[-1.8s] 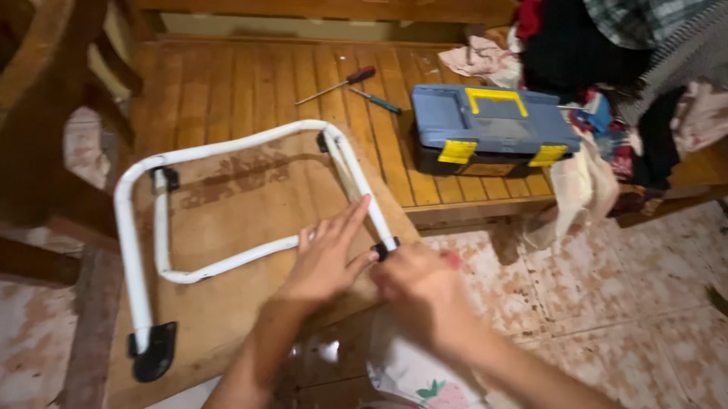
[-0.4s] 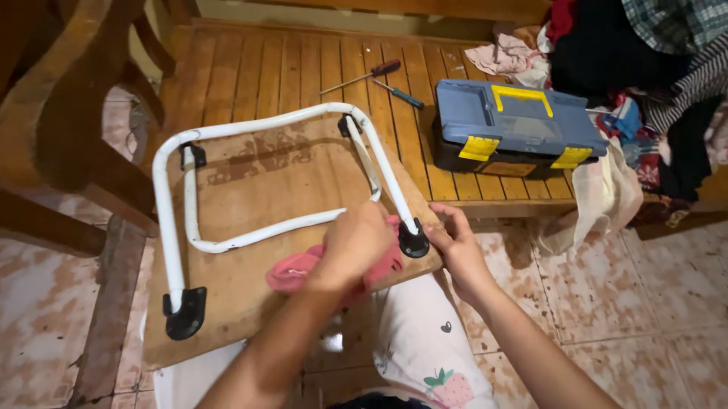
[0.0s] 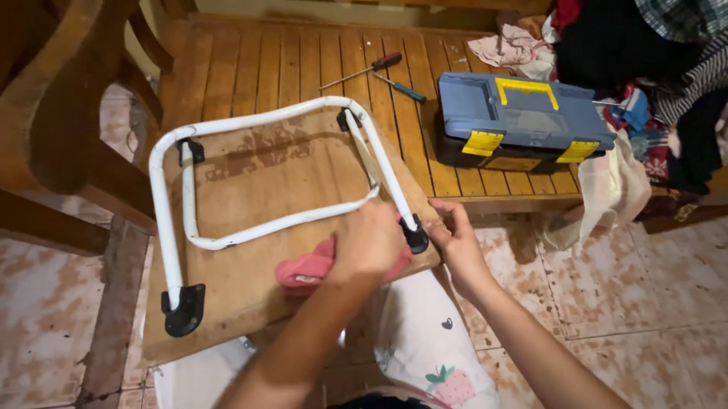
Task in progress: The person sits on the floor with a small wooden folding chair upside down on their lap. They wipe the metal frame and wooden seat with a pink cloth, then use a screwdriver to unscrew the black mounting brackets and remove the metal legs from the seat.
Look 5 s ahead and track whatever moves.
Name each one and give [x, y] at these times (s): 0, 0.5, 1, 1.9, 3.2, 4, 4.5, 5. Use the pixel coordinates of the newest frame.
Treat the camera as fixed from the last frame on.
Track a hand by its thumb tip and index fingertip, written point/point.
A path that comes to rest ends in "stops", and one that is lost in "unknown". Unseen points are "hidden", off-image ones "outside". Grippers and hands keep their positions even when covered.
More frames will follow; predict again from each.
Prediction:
small wooden folding chair with white metal legs: [281, 224] [279, 226] [282, 222] [280, 219] [288, 219] [265, 223] [300, 206] [296, 202]
pink wiping cloth: [321, 266] [330, 269] [340, 262] [360, 260] [442, 217] [378, 236] [298, 266] [287, 278]
left hand: [399, 219]/[394, 225] [425, 260]/[434, 245] [363, 230]/[368, 237] [383, 231]/[386, 228] [369, 266]/[372, 226] [146, 297]/[141, 278] [197, 288]/[190, 264] [193, 286]/[187, 263]
right hand: [428, 225]/[432, 207] [425, 229]/[431, 205] [428, 226]/[433, 206] [427, 225]/[434, 205] [408, 212]/[394, 213] [342, 213]/[324, 202] [203, 302]/[202, 286] [209, 328]/[201, 321]

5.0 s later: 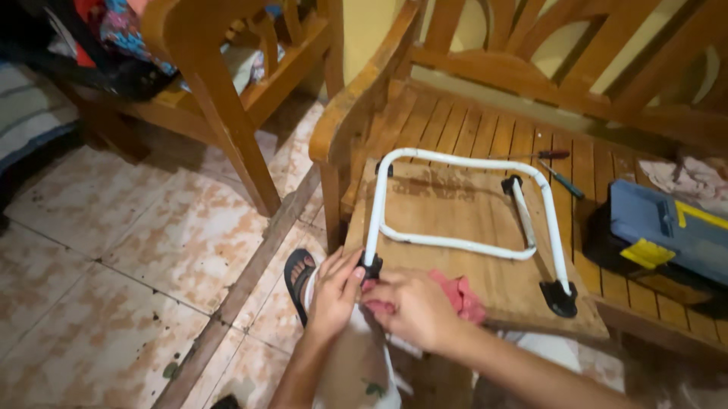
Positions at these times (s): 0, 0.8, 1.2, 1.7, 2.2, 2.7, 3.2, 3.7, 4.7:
pink wiping cloth: [453, 295] [294, 305] [342, 299] [337, 315] [300, 302] [309, 301] [353, 293] [339, 294] [277, 318]
left hand: [359, 271]/[359, 252] [374, 301]/[383, 278] [355, 281]/[358, 265] [352, 272]/[350, 268] [354, 268]/[354, 265] [373, 294]/[378, 288] [369, 274]/[372, 264] [364, 262]/[364, 257] [350, 302]/[356, 298]
right hand: [378, 305]/[373, 297] [419, 256]/[425, 238] [418, 259]/[423, 240] [417, 258]/[424, 240] [416, 258]/[424, 238] [413, 258]/[421, 239] stops

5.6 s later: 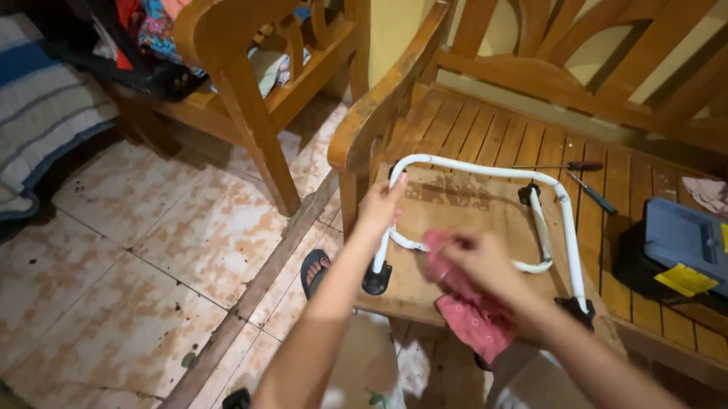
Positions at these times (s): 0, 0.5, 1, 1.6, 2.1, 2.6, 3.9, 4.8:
pink wiping cloth: [469, 309] [451, 297] [453, 280] [470, 281] [476, 281] [432, 293] [391, 231] [400, 225]
left hand: [404, 175]/[403, 186] [390, 193]/[400, 200] [389, 198]/[399, 204] [390, 196]/[402, 203] [394, 195]/[402, 204] [385, 197]/[407, 202] [354, 186]/[407, 187] [441, 125]/[448, 139]
right hand: [441, 245]/[434, 233] [387, 265]/[381, 260] [383, 263]/[378, 259] [399, 274]/[394, 272] [408, 279]/[403, 270] [392, 250]/[392, 243] [387, 215]/[386, 211] [412, 225]/[408, 217]

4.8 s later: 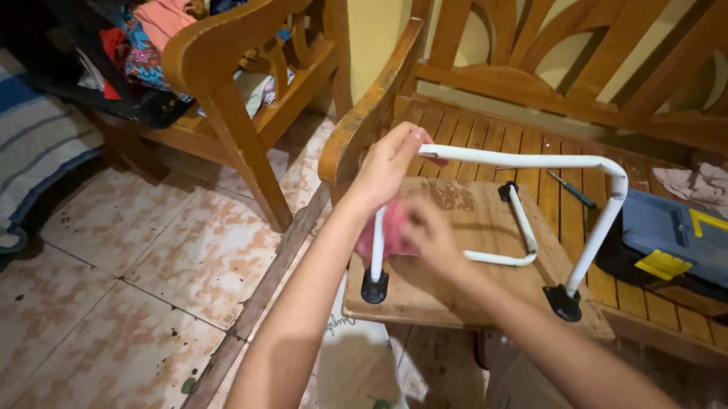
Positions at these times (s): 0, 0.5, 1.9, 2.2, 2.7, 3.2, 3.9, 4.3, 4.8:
pink wiping cloth: [389, 231] [384, 248] [387, 253] [382, 221] [379, 253] [389, 188] [395, 199] [401, 204] [398, 185]
left hand: [420, 135]/[428, 147] [415, 138]/[422, 147] [374, 252]/[373, 245] [369, 191]/[372, 181] [369, 249]/[367, 239] [406, 146]/[407, 134] [405, 168]/[416, 141] [416, 136]/[426, 128] [449, 187]/[478, 151]
right hand: [401, 230]/[396, 222] [394, 255]/[389, 250] [426, 163]/[427, 152] [419, 161]/[424, 150] [422, 164]/[425, 155] [419, 162]/[423, 155] [484, 184]/[509, 183] [487, 184]/[514, 187] [496, 185]/[506, 176]

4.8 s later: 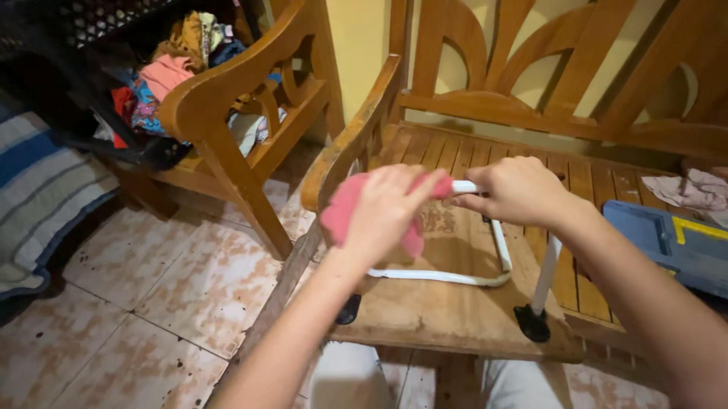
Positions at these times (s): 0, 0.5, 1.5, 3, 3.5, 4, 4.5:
pink wiping cloth: [364, 210] [358, 212] [395, 248] [558, 243] [557, 282] [565, 309] [555, 338]
left hand: [413, 209]/[433, 174] [353, 186]/[345, 167] [342, 176]/[359, 204] [335, 177]/[348, 208] [333, 173]/[346, 207] stops
right hand: [459, 203]/[472, 194] [457, 203]/[463, 189] [411, 205]/[403, 187] [549, 213]/[569, 205] [545, 246]/[551, 239] [537, 271]/[542, 267] [525, 310]/[532, 303]

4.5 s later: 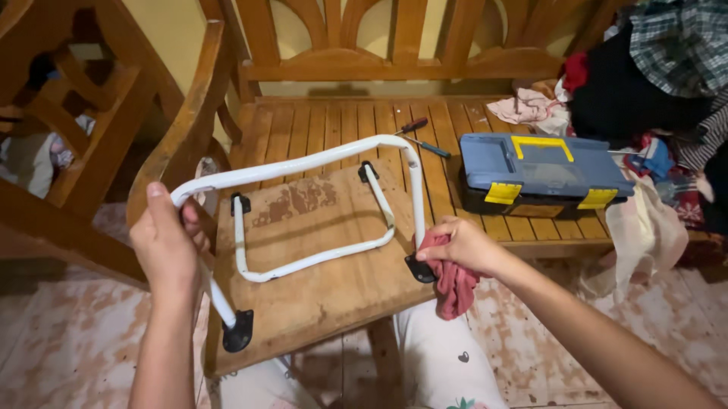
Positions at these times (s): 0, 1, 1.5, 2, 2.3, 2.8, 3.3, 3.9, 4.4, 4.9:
small wooden folding chair with white metal legs: [318, 257] [321, 257] [319, 252] [317, 205] [290, 184] [266, 182] [288, 224] [285, 236] [272, 240] [275, 238]
pink wiping cloth: [452, 278] [472, 266] [487, 266] [497, 187] [479, 265] [433, 283] [443, 294] [470, 310] [475, 241] [441, 255]
left hand: [154, 190]/[190, 223] [325, 329]/[327, 317] [272, 314]/[277, 294] [93, 158]/[163, 139] [69, 209]/[133, 167] [106, 244]/[153, 215] [155, 229]/[191, 219] [145, 235]/[179, 225] [120, 247]/[152, 235] [176, 240]/[156, 234]
right hand: [422, 262]/[426, 252] [450, 236]/[445, 246] [503, 206]/[479, 228] [503, 137]/[462, 163] [469, 212]/[439, 209] [442, 210]/[417, 199] [434, 269]/[416, 271] [420, 280]/[415, 298] [453, 194]/[448, 196] [380, 217]/[391, 206]

